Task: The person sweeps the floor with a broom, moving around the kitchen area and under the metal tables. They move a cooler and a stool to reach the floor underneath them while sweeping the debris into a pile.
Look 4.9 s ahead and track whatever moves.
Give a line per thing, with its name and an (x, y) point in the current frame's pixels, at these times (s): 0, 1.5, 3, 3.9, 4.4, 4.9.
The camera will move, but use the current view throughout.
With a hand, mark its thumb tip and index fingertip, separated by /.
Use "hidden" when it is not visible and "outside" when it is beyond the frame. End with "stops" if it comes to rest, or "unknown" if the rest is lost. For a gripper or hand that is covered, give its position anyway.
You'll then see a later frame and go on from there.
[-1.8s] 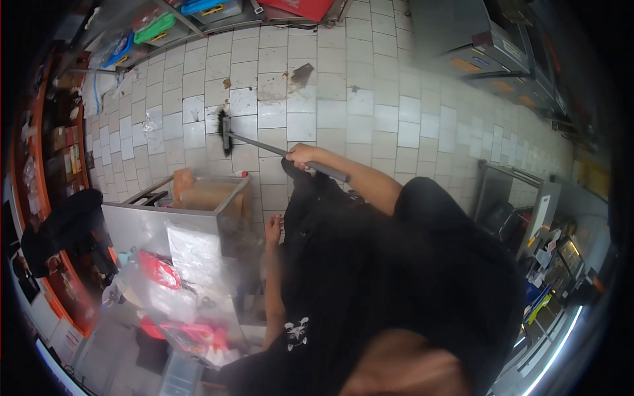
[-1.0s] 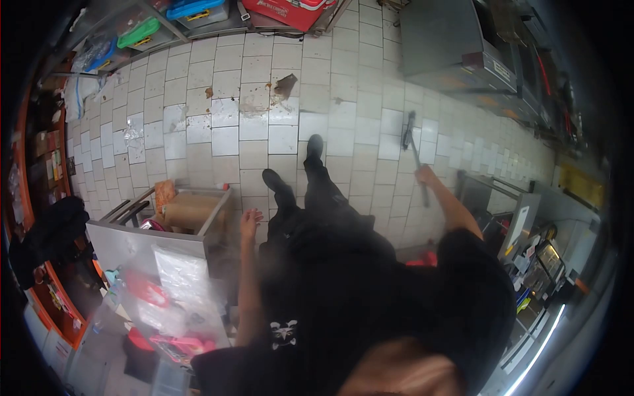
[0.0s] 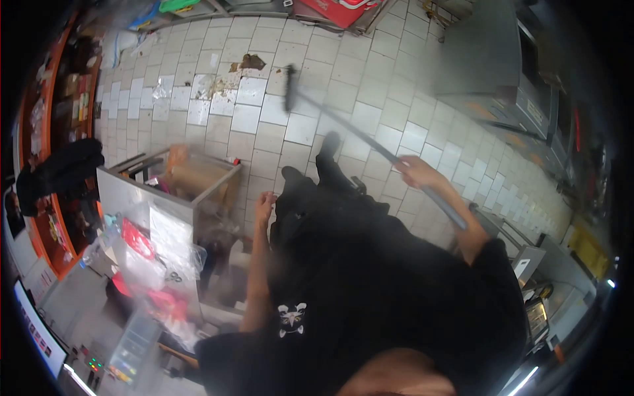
grey-handled broom with black bristles: (349, 127) (303, 183) (367, 100) (375, 80) (315, 54) (451, 74)
left hand: (271, 192)/(273, 193) (253, 230)/(256, 229) (251, 160)/(255, 164) (295, 149)/(296, 151) (254, 136)/(258, 139) (273, 104)/(275, 108)
right hand: (396, 164)/(399, 173) (352, 227)/(352, 226) (409, 143)/(405, 150) (371, 100)/(371, 105) (349, 75)/(351, 84) (455, 95)/(458, 99)

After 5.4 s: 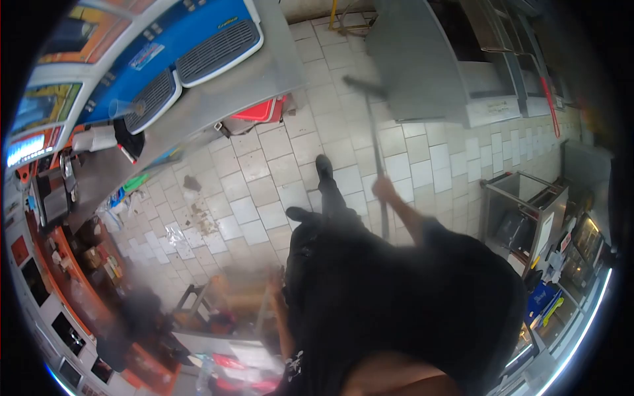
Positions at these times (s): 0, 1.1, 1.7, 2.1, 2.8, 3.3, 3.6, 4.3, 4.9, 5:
grey-handled broom with black bristles: (376, 147) (363, 161) (374, 170) (243, 237) (209, 255) (194, 270) (178, 258) (190, 217) (138, 266) (134, 267)
brown paper scrap: (191, 183) (191, 183) (191, 183) (191, 183) (191, 183) (191, 183) (191, 183) (191, 183) (156, 223) (151, 234)
left hand: (277, 270)/(279, 268) (285, 261)/(283, 260) (267, 251)/(269, 251) (249, 256)/(236, 247) (256, 241)/(259, 247) (213, 247)/(216, 252) (191, 237)/(193, 242) (224, 211)/(228, 208) (152, 244)/(157, 249) (148, 247)/(154, 252)
right hand: (374, 184)/(378, 174) (390, 207)/(389, 196) (382, 200)/(387, 199) (248, 253)/(250, 256) (203, 341)/(219, 341) (180, 307)/(190, 308) (173, 276)/(185, 280) (163, 260)/(171, 265) (129, 302)/(134, 301) (126, 298)/(130, 298)

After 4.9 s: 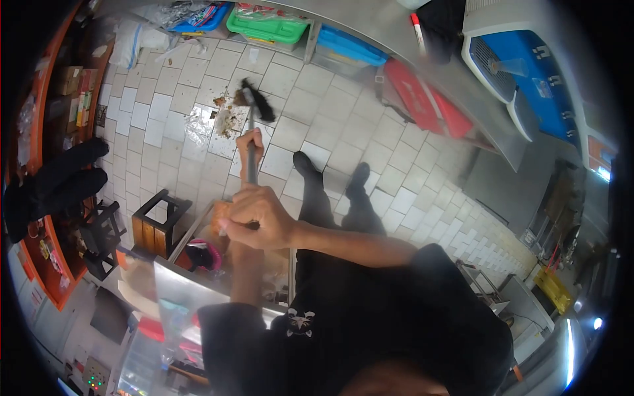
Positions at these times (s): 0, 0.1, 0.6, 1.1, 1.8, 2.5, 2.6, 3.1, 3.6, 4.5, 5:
grey-handled broom with black bristles: (251, 147) (247, 143) (384, 152) (344, 111) (273, 135) (173, 133) (182, 132) (189, 225) (174, 155) (140, 145) (99, 162)
brown paper scrap: (242, 98) (221, 104) (217, 101) (217, 101) (217, 101) (189, 115) (170, 128) (133, 133) stops
left hand: (263, 125)/(261, 138) (259, 125)/(257, 139) (400, 160)/(384, 165) (355, 102)/(348, 114) (284, 135)/(286, 144) (196, 115)/(200, 122) (209, 107)/(204, 117) (230, 177)/(236, 188) (195, 140)/(196, 138) (163, 120)/(170, 120) (111, 135)/(121, 136)
right hand: (228, 223)/(255, 229) (239, 211)/(269, 222) (360, 168)/(374, 192) (280, 140)/(292, 153) (202, 267)/(233, 269) (146, 173)/(172, 183) (162, 154)/(183, 166) (123, 295)/(150, 269) (127, 141)/(142, 136) (79, 149)/(91, 138) (40, 146)/(62, 131)

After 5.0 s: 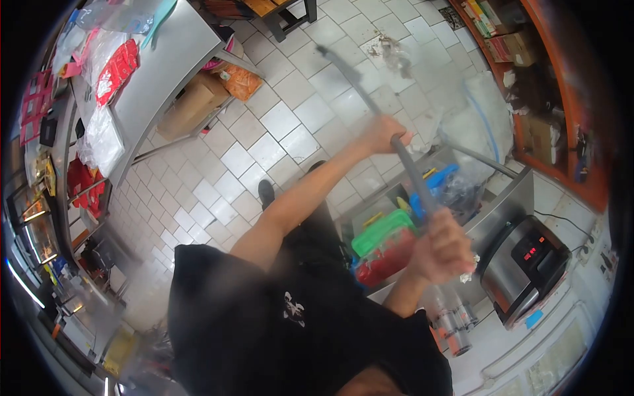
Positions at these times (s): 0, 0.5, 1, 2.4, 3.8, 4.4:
grey-handled broom with black bristles: (394, 141) (342, 156) (366, 162) (239, 169) (258, 200) (261, 187)
left hand: (408, 136)/(393, 140) (346, 156)/(344, 157) (364, 216)/(368, 212) (190, 233)/(191, 229) (192, 225)/(193, 222) (194, 224)/(196, 224)
right hand: (473, 271)/(441, 259) (415, 168)/(399, 191) (440, 281)/(436, 244) (258, 223)/(261, 221) (276, 267)/(279, 254) (303, 262)/(302, 246)

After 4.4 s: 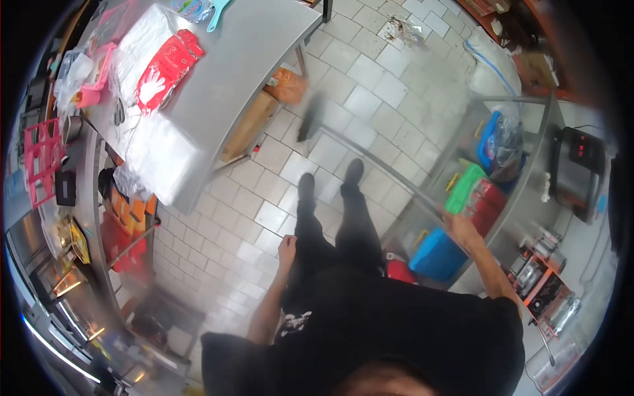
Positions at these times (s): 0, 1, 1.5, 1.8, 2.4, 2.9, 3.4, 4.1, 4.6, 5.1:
grey-handled broom with black bristles: (378, 163) (445, 54) (411, 34) outside (482, 54) (432, 151) outside outside (495, 76) (453, 143)
left hand: (294, 237)/(295, 238) (322, 241)/(323, 238) (283, 156)/(287, 158) (324, 140)/(324, 143) (361, 29)/(357, 34) outside outside outside (333, 3)/(330, 8) outside
right hand: (447, 219)/(440, 204) (498, 67)/(483, 60) (454, 34)/(444, 35) outside (520, 119)/(514, 128) (415, 155)/(416, 158) outside outside (511, 103)/(506, 112) (443, 126)/(443, 127)

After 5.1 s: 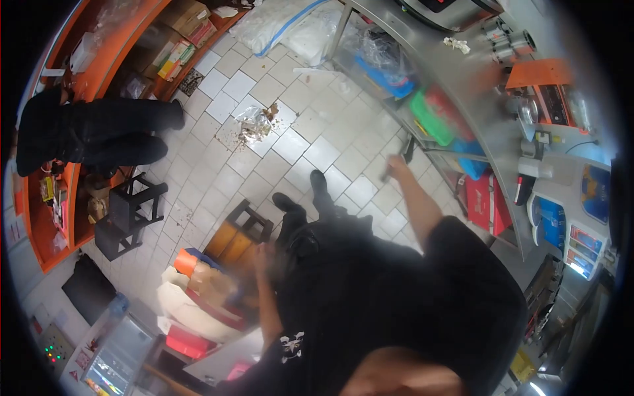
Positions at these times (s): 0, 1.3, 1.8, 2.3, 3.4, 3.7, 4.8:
grey-handled broom with black bristles: (402, 158) (172, 232) (163, 226) (317, 192) (176, 241) (190, 236) (374, 182)
clear plastic wrapper: (253, 123) (175, 214) (155, 256) (161, 239) (154, 248) (150, 248) hidden
left hand: (264, 242)/(267, 243) (224, 256)/(229, 256) (231, 268)/(237, 267) (238, 242)/(243, 242) (232, 253)/(236, 252) (224, 254)/(229, 253) (308, 104)/(305, 105)
right hand: (386, 163)/(387, 164) (173, 256)/(173, 260) (175, 221)/(178, 222) (347, 227)/(356, 226) (189, 243)/(190, 243) (210, 236)/(219, 239) (319, 204)/(324, 209)

